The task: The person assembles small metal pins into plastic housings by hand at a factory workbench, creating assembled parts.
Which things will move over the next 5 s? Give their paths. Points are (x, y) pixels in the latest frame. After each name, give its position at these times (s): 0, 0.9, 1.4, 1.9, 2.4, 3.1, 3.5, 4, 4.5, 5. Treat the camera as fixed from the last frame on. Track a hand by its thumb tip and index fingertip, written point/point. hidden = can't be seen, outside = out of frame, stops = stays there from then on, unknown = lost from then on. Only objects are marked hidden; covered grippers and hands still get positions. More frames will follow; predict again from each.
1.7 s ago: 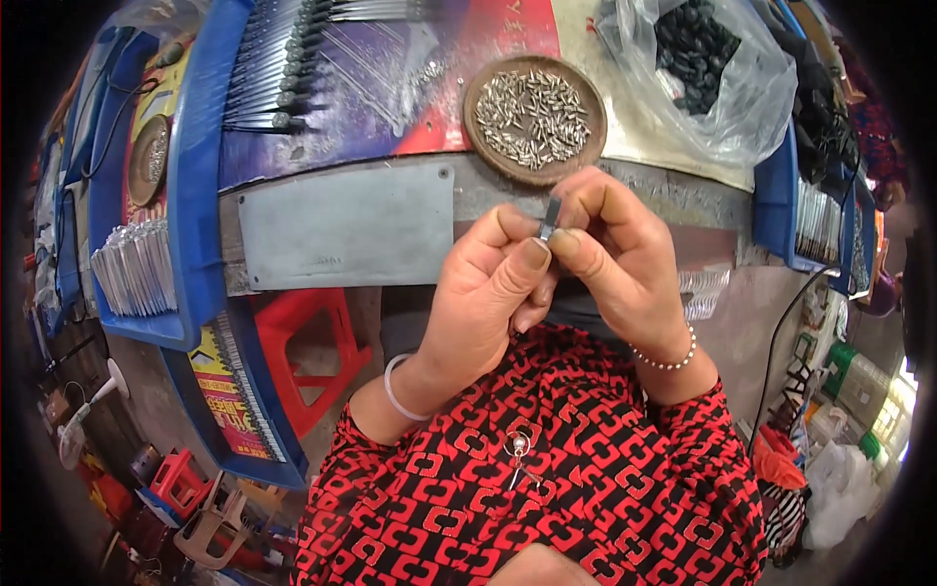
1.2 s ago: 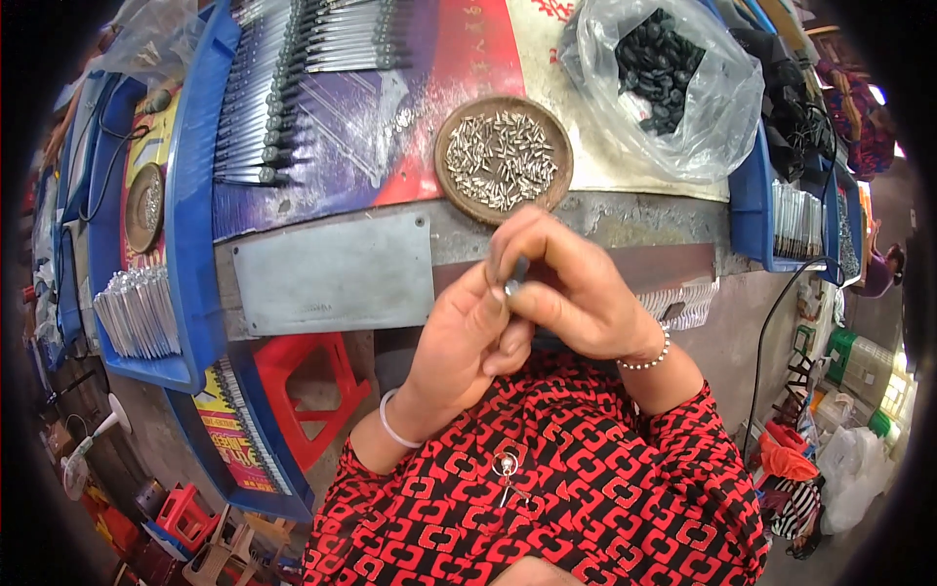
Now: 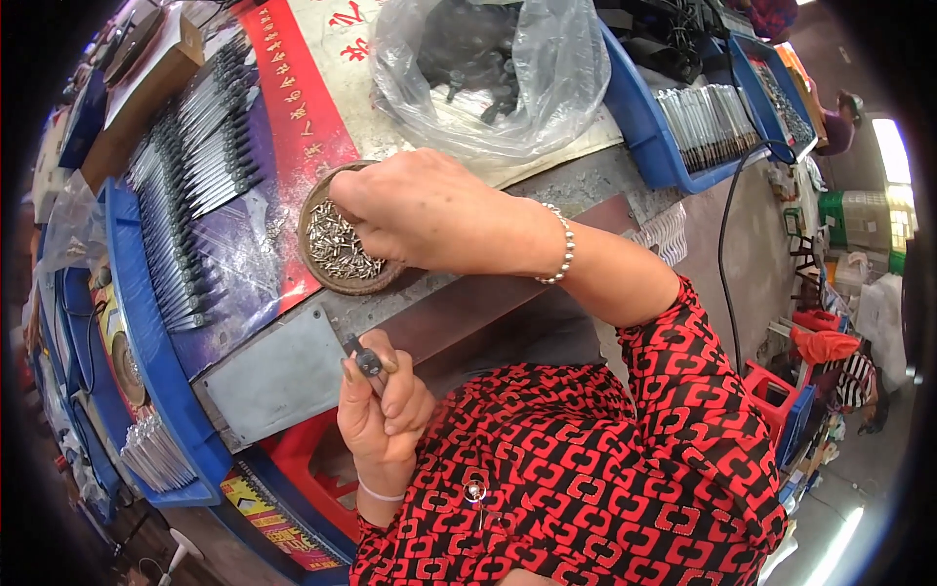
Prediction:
metal drawing compass with black head: (376, 379) (402, 355) (402, 359) (392, 348) (372, 357) (368, 413) (214, 143) hidden hidden hidden
left hand: (336, 355)/(382, 364) (366, 337)/(407, 326) (368, 342)/(404, 329) (366, 338)/(400, 326) (341, 350)/(383, 348) (325, 366)/(368, 323) (318, 349)/(268, 317) (353, 352)/(302, 317) (346, 347)/(307, 317) (328, 341)/(294, 314)
right hand: (373, 220)/(368, 206) (417, 344)/(400, 320) (415, 339)/(402, 307) (409, 337)/(391, 300) (385, 362)/(389, 336) (401, 416)/(386, 377) (245, 120)/(240, 107) (245, 90)/(233, 82) (246, 150)/(236, 133) (451, 299)/(435, 276)

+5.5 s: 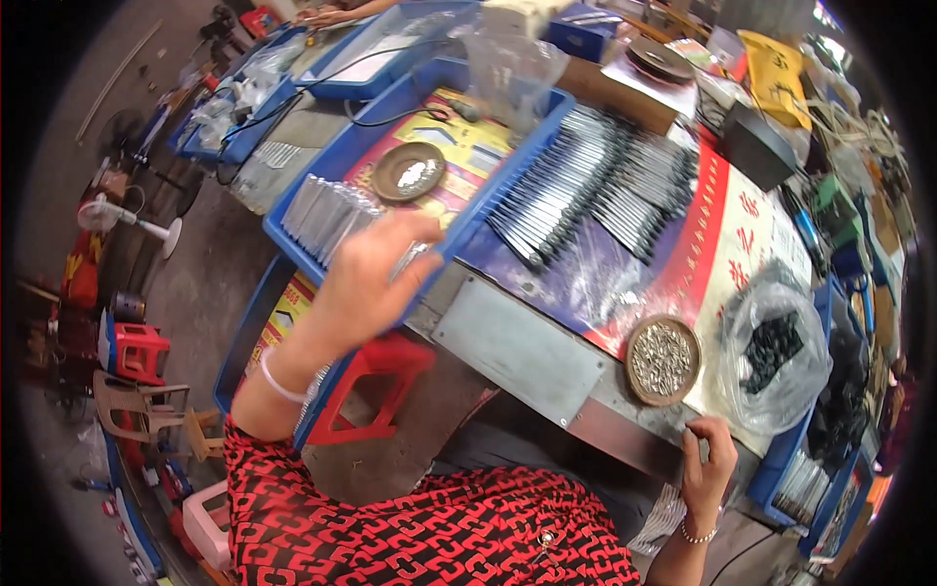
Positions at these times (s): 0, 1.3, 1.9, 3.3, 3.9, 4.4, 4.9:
silver metal compass leg: hidden hidden hidden hidden hidden (564, 384) (590, 448)
left hand: (429, 259)/(436, 233) (365, 249)/(358, 213) (363, 232)/(348, 222) (591, 297)/(584, 286) (585, 276)/(575, 266) (577, 366)/(578, 361) (586, 457)/(600, 446)
right hand: (690, 435)/(696, 429) (682, 436)/(678, 439) (665, 434)/(665, 436) (655, 437)/(661, 441) (650, 438)/(658, 440) (771, 477)/(777, 473) (782, 461)/(786, 446)

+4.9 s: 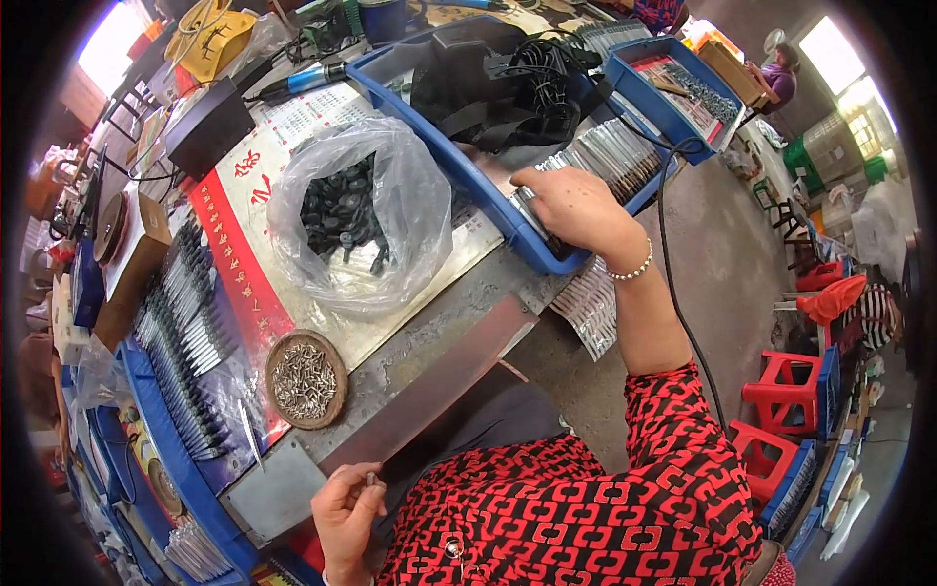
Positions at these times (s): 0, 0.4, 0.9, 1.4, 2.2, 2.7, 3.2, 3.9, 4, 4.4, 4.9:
silver metal compass leg: (370, 481) (384, 473) (382, 434) (382, 447) (397, 473) (380, 454) (385, 449) (369, 478) (367, 478) (362, 474) (381, 475)
silver compass leg with dark tip: (530, 205) (526, 201) (418, 435) (380, 440) (400, 464) (385, 445) (388, 440) (374, 476) (372, 475) (367, 471) (384, 473)
black plastic compass head: hidden hidden hidden hidden hidden hidden hidden (375, 261) (377, 252) (367, 423) (373, 435)
left hand: (378, 488)/(375, 468) (383, 476)/(391, 458) (383, 445)/(385, 431) (386, 458)/(383, 453) (383, 454)/(393, 461) (381, 466)/(390, 459) (389, 460)/(396, 460) (349, 459)/(383, 465) (345, 458)/(378, 465) (336, 453)/(374, 459) (359, 454)/(391, 459)
right hand: (542, 197)/(526, 183) (540, 199)/(534, 183) (427, 415)/(416, 399) (380, 454)/(376, 432) (386, 446)/(396, 440) (382, 456)/(389, 446) (381, 448)/(392, 441) (376, 250)/(371, 246) (389, 243)/(387, 240) (370, 424)/(353, 416) (358, 422)/(361, 437)

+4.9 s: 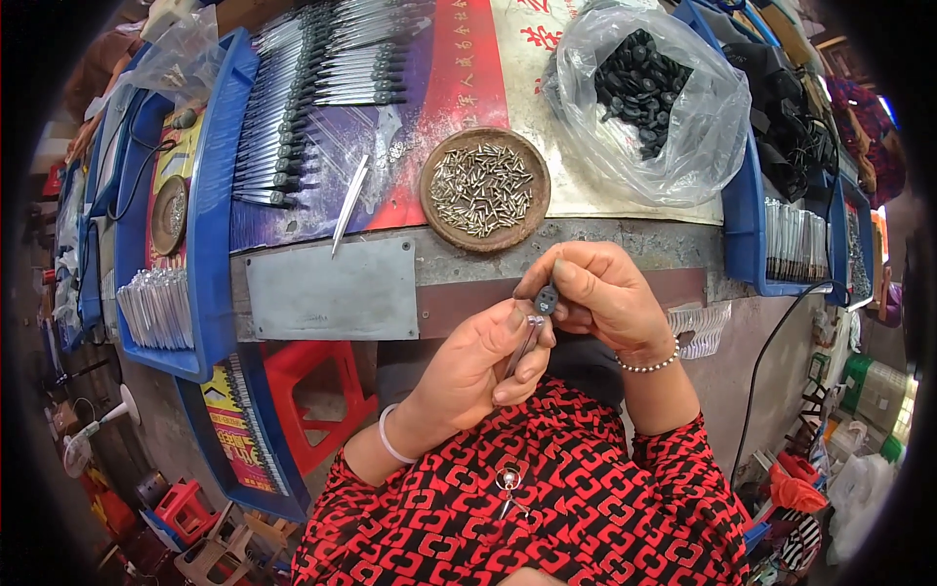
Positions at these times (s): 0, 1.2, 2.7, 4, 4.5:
silver metal compass leg: (520, 347) (497, 335) (451, 302) (483, 329) (473, 329)
silver compass leg with dark tip: (527, 347) (505, 335) (457, 302) (489, 331) (479, 329)
black plastic compass head: (546, 299) (506, 303) (456, 265) (495, 291) (483, 297)
left hand: (513, 309)/(545, 337) (477, 294)/(518, 322) (427, 263)/(470, 275) (463, 296)/(502, 292) (454, 292)/(497, 310)
right hand: (554, 275)/(529, 291) (505, 270)/(487, 286) (492, 158)/(503, 149) (488, 299)/(494, 286) (510, 200)/(505, 166)

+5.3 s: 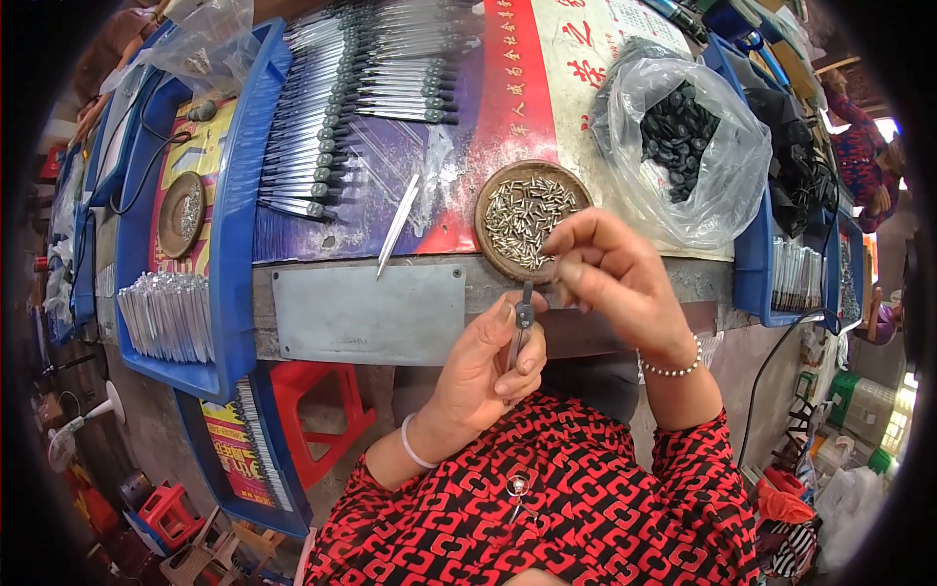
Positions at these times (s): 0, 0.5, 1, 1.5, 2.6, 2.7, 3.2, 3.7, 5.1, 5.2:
silver metal compass leg: (515, 346) (525, 350) (534, 369) (521, 357) (409, 51) (408, 47) hidden hidden hidden hidden
silver compass leg with dark tip: (521, 346) (531, 350) (539, 369) (528, 357) (410, 55) (409, 52) hidden hidden hidden hidden
black plastic compass head: (524, 311) (536, 315) (547, 331) (540, 321) (442, 53) (443, 52) hidden hidden hidden hidden
silver metal compass leg: (395, 223) (395, 223) (395, 223) (395, 223) (395, 223) (395, 223) (408, 207) hidden hidden hidden
small silver screw: (556, 259) (543, 313) hidden hidden hidden hidden hidden hidden hidden hidden
left hand: (501, 305)/(538, 310) (513, 310)/(540, 309) (524, 328)/(552, 318) (514, 320)/(552, 305) (419, 346)/(428, 304) (423, 347)/(432, 308) (401, 252)/(398, 210) (404, 217)/(408, 194) (385, 219)/(390, 203) (384, 212)/(392, 192)
right hand: (570, 266)/(553, 245) (554, 318)/(552, 296) (549, 343)/(538, 318) (578, 315)/(563, 287) (450, 63)/(453, 54) (454, 55)/(453, 46) (583, 264)/(583, 232) (495, 96)/(472, 70) (622, 369)/(617, 332) (637, 360)/(640, 327)

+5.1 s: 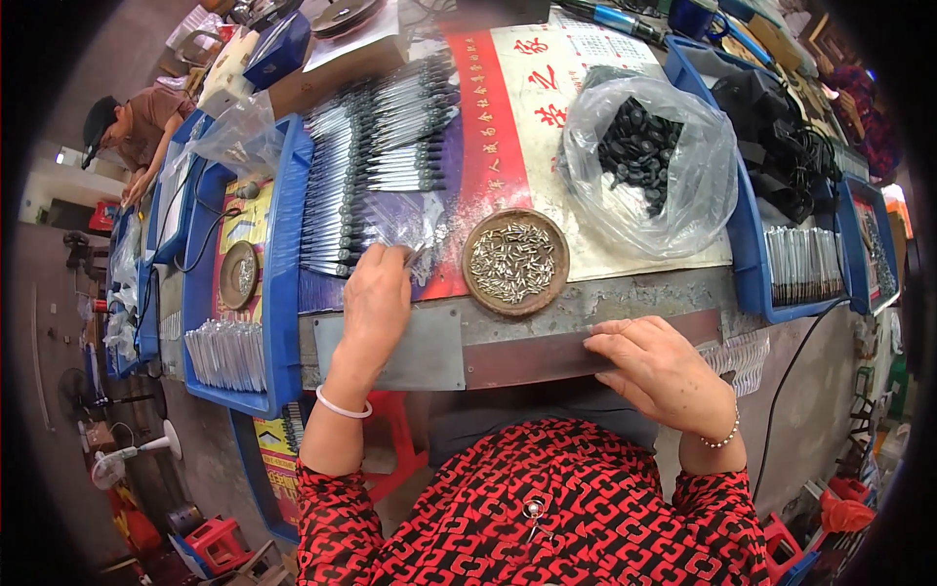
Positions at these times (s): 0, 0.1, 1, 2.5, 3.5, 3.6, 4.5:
silver metal compass leg: hidden hidden (505, 342) (580, 377) (568, 373) (564, 405) (537, 391)
silver compass leg with dark tip: hidden hidden (755, 248) (595, 370) (578, 364) (573, 395) (544, 392)
left hand: (403, 272)/(405, 259) (400, 266)/(404, 250) (514, 366)/(520, 347) (579, 393)/(575, 383) (570, 382)/(570, 388) (562, 373)/(571, 386) (530, 361)/(559, 386)
right hand: (610, 386)/(598, 350) (625, 376)/(620, 343) (766, 255)/(762, 236) (590, 382)/(594, 363) (573, 370)/(582, 371) (573, 369)/(583, 370) (623, 175)/(618, 169)

